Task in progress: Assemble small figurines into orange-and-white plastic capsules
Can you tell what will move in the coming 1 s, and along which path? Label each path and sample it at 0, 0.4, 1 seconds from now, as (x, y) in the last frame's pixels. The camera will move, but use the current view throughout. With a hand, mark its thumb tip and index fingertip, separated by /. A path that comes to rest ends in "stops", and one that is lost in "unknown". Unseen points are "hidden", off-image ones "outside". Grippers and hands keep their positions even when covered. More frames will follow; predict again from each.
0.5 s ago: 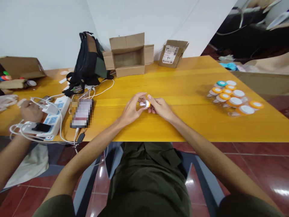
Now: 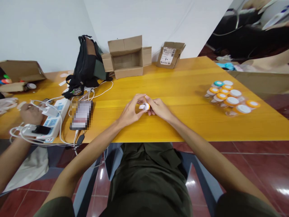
right hand: (145, 95)/(148, 114) (143, 96)/(144, 97) (143, 97)/(144, 92)

